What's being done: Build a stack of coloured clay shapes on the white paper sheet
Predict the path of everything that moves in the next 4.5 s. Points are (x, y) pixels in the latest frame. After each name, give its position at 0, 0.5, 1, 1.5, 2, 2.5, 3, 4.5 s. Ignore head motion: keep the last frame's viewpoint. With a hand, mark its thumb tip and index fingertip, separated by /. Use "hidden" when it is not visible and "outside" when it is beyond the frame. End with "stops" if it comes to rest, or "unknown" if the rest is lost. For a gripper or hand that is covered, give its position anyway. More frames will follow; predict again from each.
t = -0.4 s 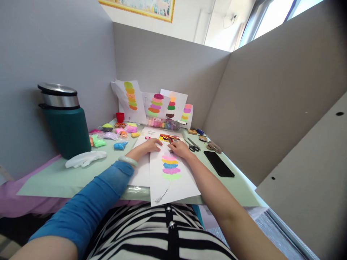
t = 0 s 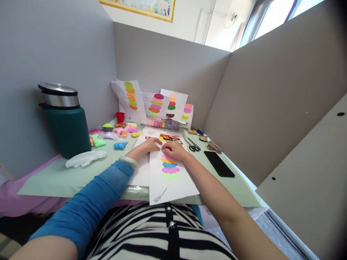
white paper sheet with stacked coloured clay shapes: (171, 170) (171, 170) (171, 170) (170, 170) (170, 170) (170, 167) (168, 168) (162, 158)
left hand: (159, 149)/(162, 144) (159, 149)/(162, 145) (159, 150)/(162, 145) (159, 149)/(162, 144) (159, 149)/(162, 144) (157, 148)/(160, 143) (158, 146)/(162, 142) (160, 142)/(155, 140)
right hand: (166, 149)/(162, 150) (164, 151)/(166, 149) (173, 146)/(172, 146) (169, 147)/(166, 149) (171, 145)/(169, 146) (173, 146)/(172, 147) (174, 144)/(172, 142) (179, 137)/(179, 137)

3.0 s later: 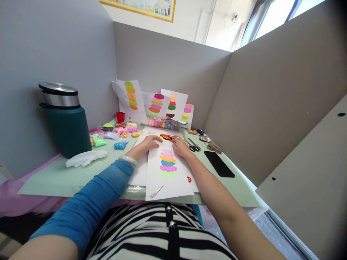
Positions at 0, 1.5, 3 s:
white paper sheet with stacked coloured clay shapes: (168, 168) (162, 158) (162, 158)
left hand: (158, 146)/(162, 142) (160, 142)/(156, 140) (159, 138)/(155, 138)
right hand: (174, 144)/(172, 142) (179, 137)/(179, 137) (176, 141)/(171, 142)

